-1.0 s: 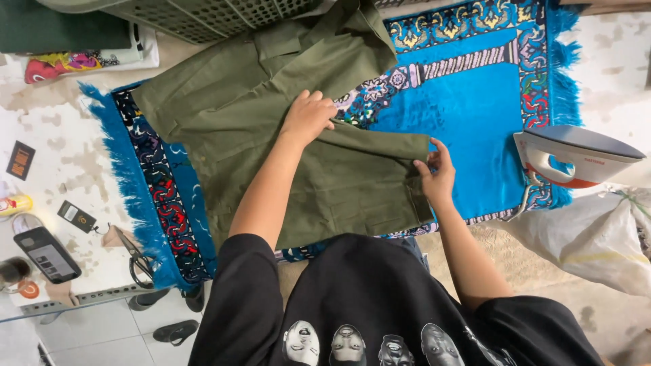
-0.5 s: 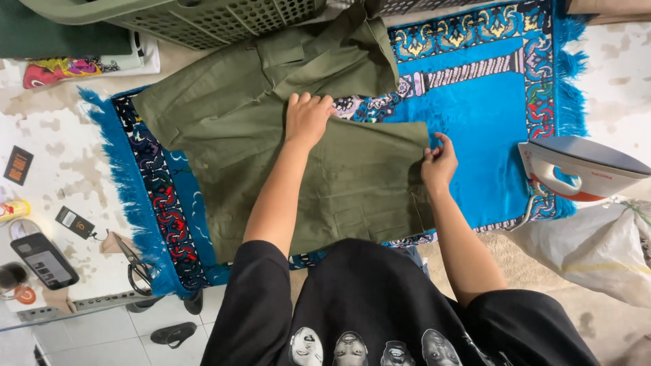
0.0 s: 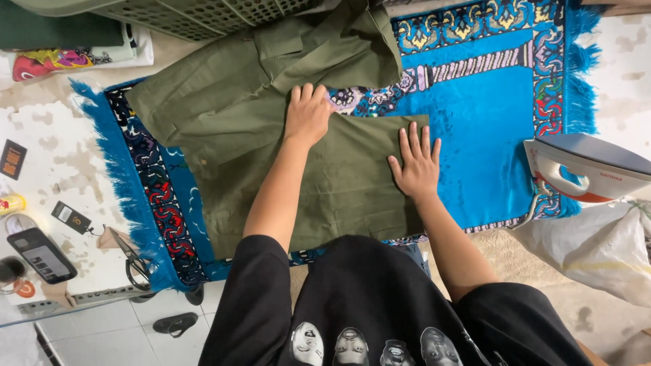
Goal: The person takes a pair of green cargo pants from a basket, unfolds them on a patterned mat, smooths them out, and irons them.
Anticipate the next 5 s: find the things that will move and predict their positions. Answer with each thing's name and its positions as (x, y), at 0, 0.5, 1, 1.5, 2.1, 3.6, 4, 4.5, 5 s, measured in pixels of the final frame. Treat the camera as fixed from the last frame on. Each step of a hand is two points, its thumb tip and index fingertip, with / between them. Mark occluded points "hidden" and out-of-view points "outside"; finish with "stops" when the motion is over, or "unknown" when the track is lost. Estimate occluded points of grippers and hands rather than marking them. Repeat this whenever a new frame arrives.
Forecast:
white and orange clothes iron: (585, 170) (585, 170) (585, 170) (585, 170) (589, 148) (380, 205) (392, 226) (408, 218) (426, 244)
left hand: (337, 105)/(320, 108) (370, 211)/(368, 188) (251, 227)/(222, 227) (350, 234)/(340, 218) (354, 250)/(346, 232) (361, 230)/(350, 203) stops
right hand: (388, 154)/(401, 126) (387, 202)/(404, 172) (388, 219)/(404, 188) (530, 208)/(574, 212) (575, 163)/(587, 165) (385, 218)/(397, 213) (396, 246)/(410, 238) (409, 230)/(423, 228) (437, 259)/(445, 252)

